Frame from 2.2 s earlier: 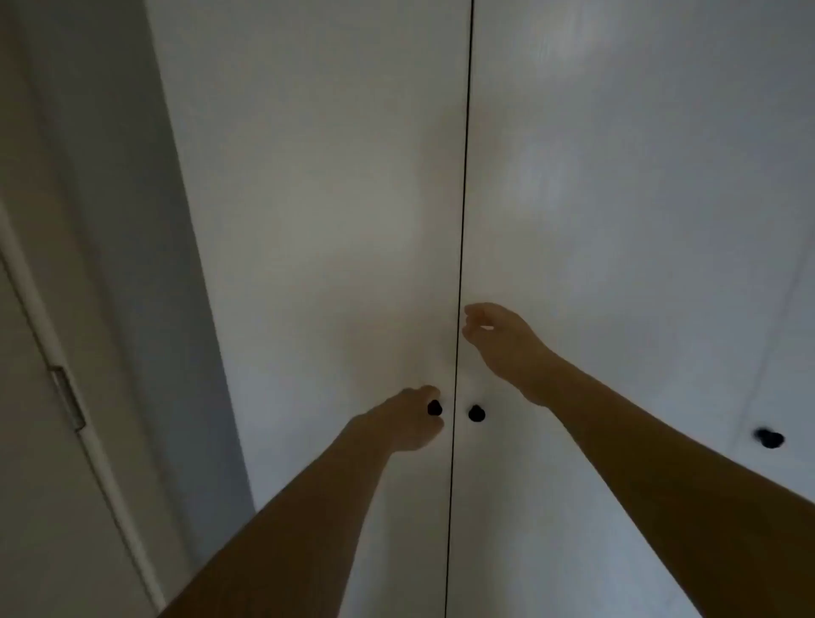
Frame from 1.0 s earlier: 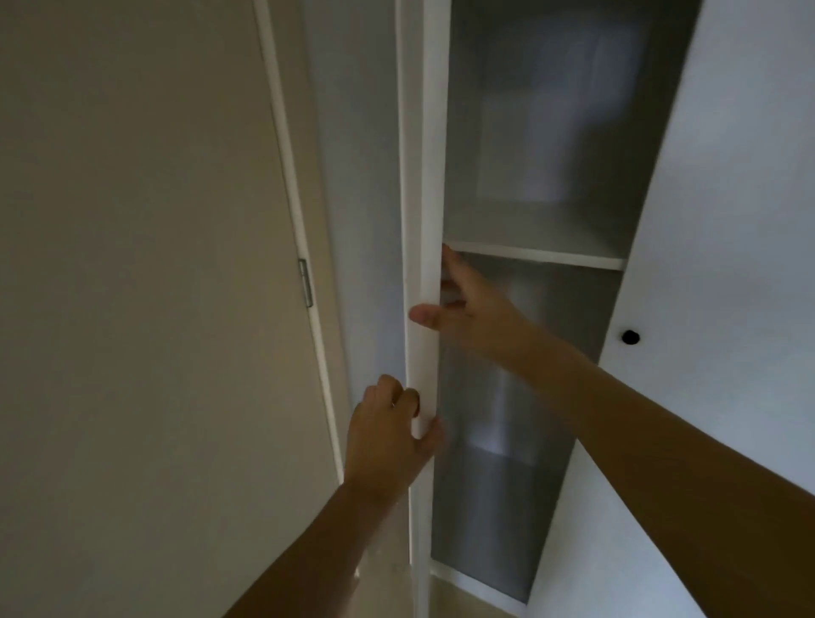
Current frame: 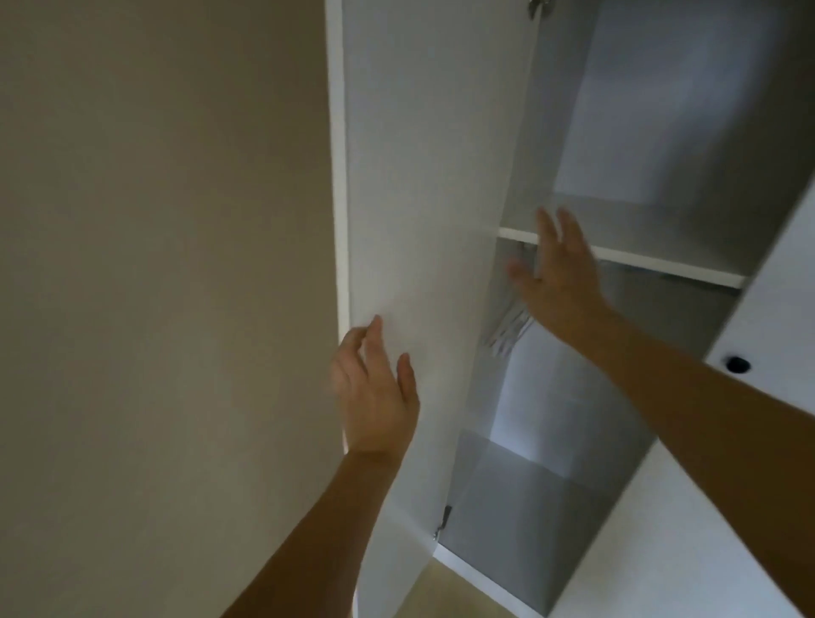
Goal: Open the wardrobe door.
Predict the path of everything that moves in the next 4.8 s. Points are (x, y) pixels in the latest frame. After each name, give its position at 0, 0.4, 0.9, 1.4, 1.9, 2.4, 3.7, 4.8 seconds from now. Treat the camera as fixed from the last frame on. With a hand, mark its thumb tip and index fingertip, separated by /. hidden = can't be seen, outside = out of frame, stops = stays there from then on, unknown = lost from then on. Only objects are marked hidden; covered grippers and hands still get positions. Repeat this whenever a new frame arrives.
white wardrobe door: (420, 268) (399, 276) (399, 276) (399, 276) (399, 276) (399, 276) (399, 276) hidden
white wardrobe door: (713, 471) (713, 471) outside outside outside outside outside outside
left hand: (397, 355)/(374, 324) (651, 316)/(627, 285) (724, 328)/(731, 347) (742, 358)/(728, 383) outside unknown
right hand: (509, 258)/(544, 206) (758, 238)/(780, 174) (761, 243)/(767, 233) (796, 264)/(795, 258) outside unknown

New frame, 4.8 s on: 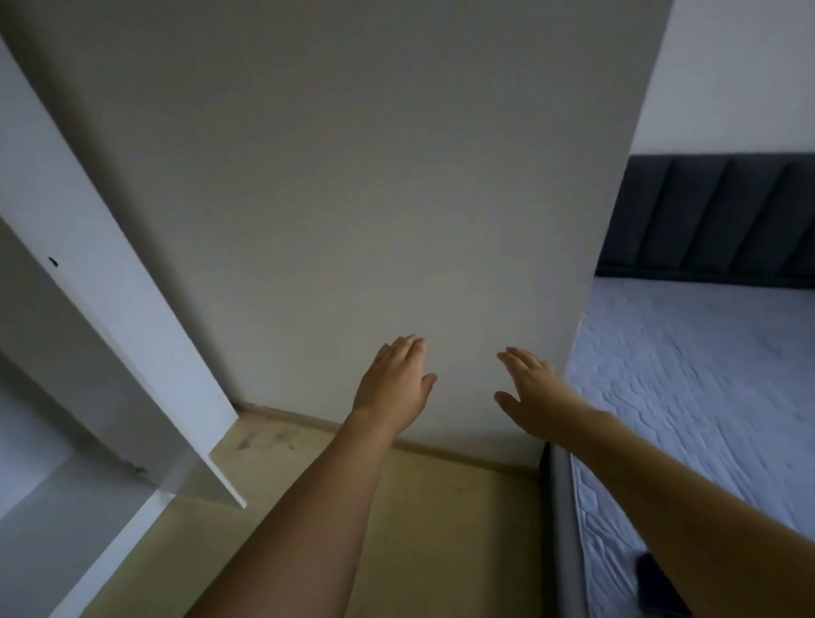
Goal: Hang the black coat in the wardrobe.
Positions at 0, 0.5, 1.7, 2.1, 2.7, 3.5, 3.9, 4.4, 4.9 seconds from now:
left hand: (434, 366)/(421, 331) (703, 430)/(672, 388) outside outside outside outside outside unknown
right hand: (493, 386)/(499, 343) outside outside outside outside outside outside unknown

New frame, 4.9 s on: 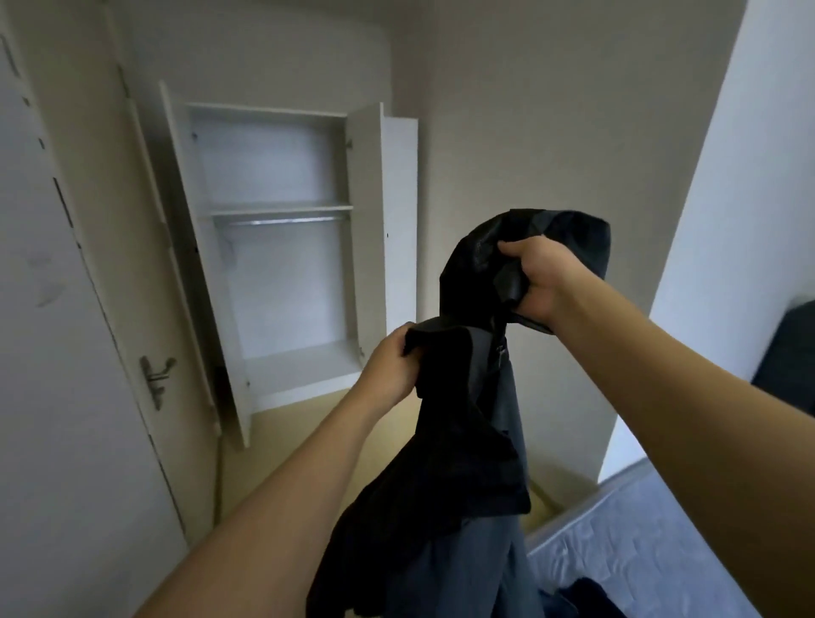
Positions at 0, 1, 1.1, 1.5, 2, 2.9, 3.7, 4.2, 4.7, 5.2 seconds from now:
black coat: (458, 446) (309, 305) (301, 300) (289, 275) (296, 260) (283, 244) (285, 251) (292, 253) (314, 262) (330, 254)
white wire hanger: hidden hidden hidden hidden hidden hidden (236, 252) (254, 247) (284, 234) (299, 220)
left hand: (425, 343)/(436, 341) (290, 210)/(297, 214) (279, 212)/(286, 216) (260, 233)/(266, 233) (271, 234)/(273, 240) (236, 247)/(232, 247) (231, 244)/(229, 245) (249, 242)/(250, 246) (279, 228)/(279, 233) (294, 214)/(293, 220)
right hand: (496, 254)/(486, 240) (327, 282)/(360, 287) (313, 280)/(329, 287) (311, 231)/(316, 230) (311, 224)/(309, 227) (282, 231)/(284, 229) (283, 235)/(286, 232) (291, 234)/(293, 232) (312, 233)/(314, 233) (321, 222)/(325, 225)

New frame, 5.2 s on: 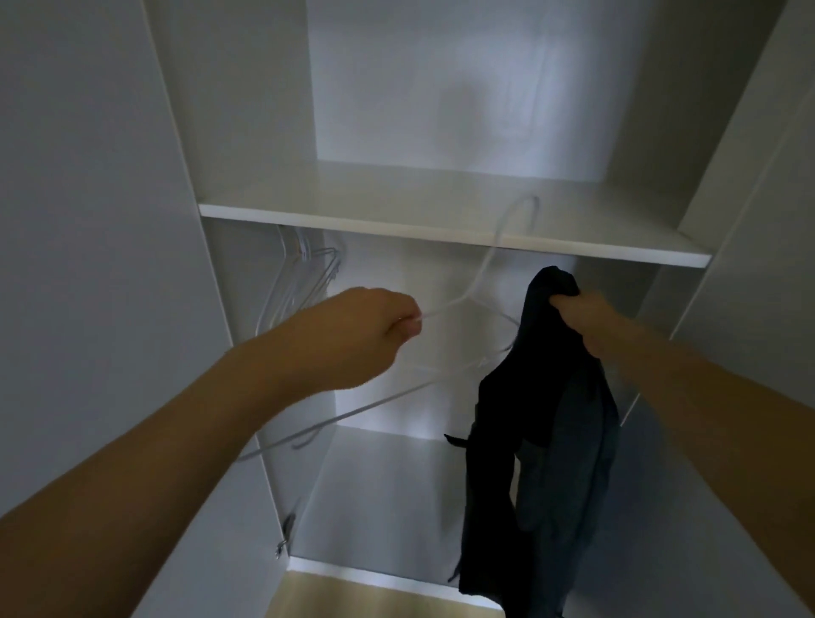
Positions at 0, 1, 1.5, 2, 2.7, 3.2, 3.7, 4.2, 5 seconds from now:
black coat: (541, 446) (575, 439) (554, 417) (520, 381) (577, 401) (572, 419) (495, 391) (479, 357) (490, 363)
white wire hanger: (439, 342) (504, 369) (520, 355) (499, 277) (545, 283) (552, 286) (521, 278) (526, 224) (525, 258)
left hand: (417, 314)/(414, 329) (496, 329)/(481, 349) (489, 330)/(476, 337) (444, 244)/(436, 249) (416, 372)/(403, 333) (403, 378)/(409, 387) (440, 213)/(433, 215) (504, 117)/(504, 111) (454, 197)/(443, 166)
right hand: (547, 297)/(556, 304) (605, 272)/(617, 288) (585, 256)/(564, 268) (535, 227)/(540, 219) (606, 230)/(614, 219) (613, 237)/(616, 220) (565, 239)/(571, 218) (519, 210)/(543, 224) (537, 240)/(544, 235)

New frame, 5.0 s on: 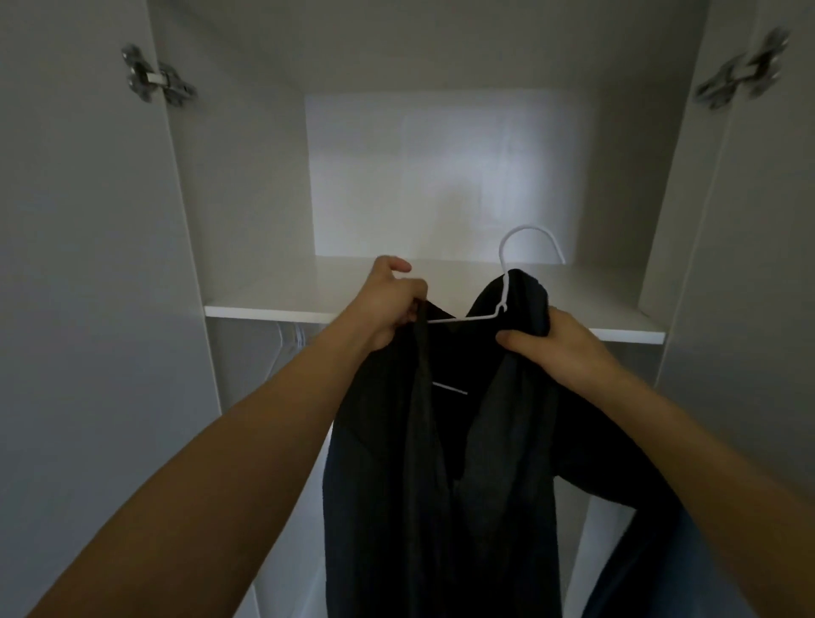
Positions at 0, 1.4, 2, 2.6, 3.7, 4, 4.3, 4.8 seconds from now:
black coat: (465, 446) (506, 423) (493, 511) (516, 587) (513, 540) (488, 549) (488, 555) (505, 561)
white wire hanger: (486, 347) (567, 318) (586, 430) (533, 473) (570, 488) (548, 476) (547, 482) (565, 501)
left hand: (423, 296)/(412, 271) (439, 498)/(434, 515) (397, 446)/(401, 449) (504, 474)/(505, 470) (473, 445)/(501, 433) (487, 454)/(507, 428) (461, 463)/(465, 430) (471, 423)/(484, 430)
right hand: (493, 331)/(502, 325) (566, 313)/(576, 303) (580, 442)/(567, 436) (529, 479)/(533, 488) (559, 509)/(552, 438) (503, 503)/(525, 427) (531, 465)/(528, 472) (529, 528)/(538, 451)

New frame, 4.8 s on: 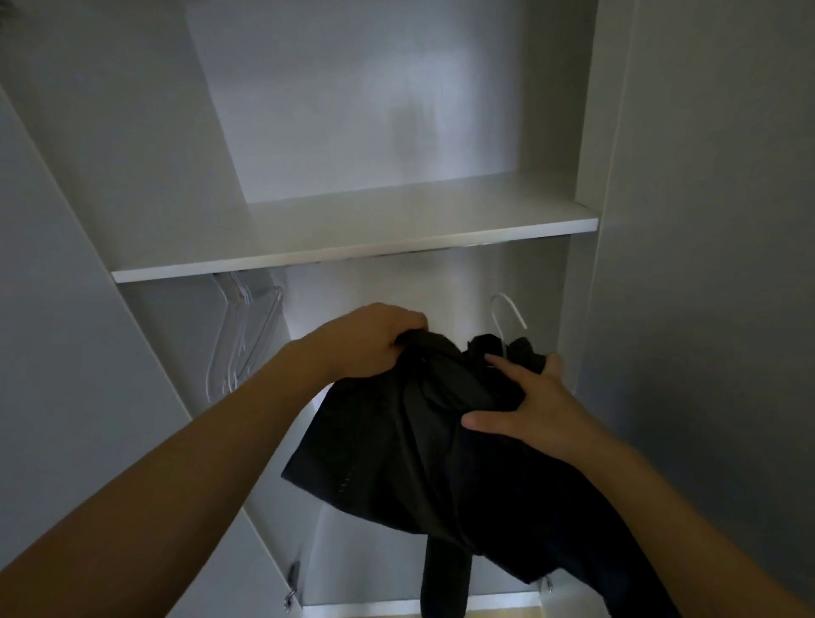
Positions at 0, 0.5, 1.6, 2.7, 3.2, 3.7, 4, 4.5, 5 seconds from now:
black coat: (452, 459) (441, 447) (449, 475) (455, 494) (448, 494) (452, 495) (459, 496) (462, 490) (449, 498)
white wire hanger: (503, 395) (491, 391) (473, 399) (477, 416) (486, 423) (493, 425) (504, 424) (522, 407) (505, 394)
left hand: (408, 340)/(422, 344) (398, 324)/(408, 313) (418, 343)/(424, 348) (418, 383)/(409, 377) (408, 369)/(424, 359) (421, 355)/(428, 364) (407, 377)/(425, 367) (408, 394)/(420, 411) (366, 365)/(400, 394)
right hand: (466, 425)/(478, 355) (476, 382)/(473, 374) (462, 398)/(457, 402) (483, 412)/(472, 401) (494, 425)/(480, 417) (494, 431)/(482, 415) (499, 428)/(488, 414) (515, 409)/(501, 397) (501, 358)/(498, 360)

